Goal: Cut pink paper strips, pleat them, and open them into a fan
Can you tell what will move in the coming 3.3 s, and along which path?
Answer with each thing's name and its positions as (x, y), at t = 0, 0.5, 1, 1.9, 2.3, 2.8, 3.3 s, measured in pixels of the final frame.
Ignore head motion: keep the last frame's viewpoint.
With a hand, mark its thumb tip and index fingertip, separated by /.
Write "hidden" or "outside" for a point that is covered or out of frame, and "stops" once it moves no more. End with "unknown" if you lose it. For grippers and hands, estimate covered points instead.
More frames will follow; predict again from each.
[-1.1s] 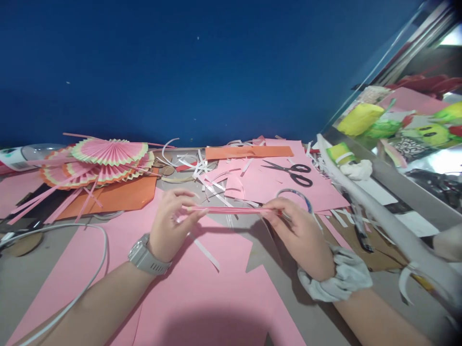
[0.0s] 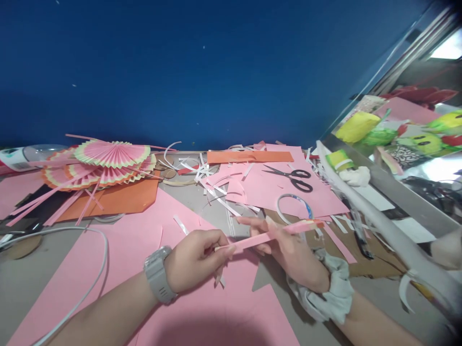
pleated pink paper with yellow and orange edges: (266, 236) (262, 225) (250, 222) (250, 229) (239, 249) (231, 260) (233, 252)
left hand: (235, 246)/(229, 261) (227, 229)/(236, 239) (221, 227)/(225, 227) (222, 225)/(220, 233) (216, 217)/(214, 229) (237, 245)/(231, 277) (230, 235)/(236, 286)
right hand: (266, 216)/(238, 220) (277, 203)/(258, 206) (261, 214)/(258, 221) (259, 232)/(261, 230) (244, 256)/(244, 249) (235, 265)/(236, 264) (239, 257)/(232, 253)

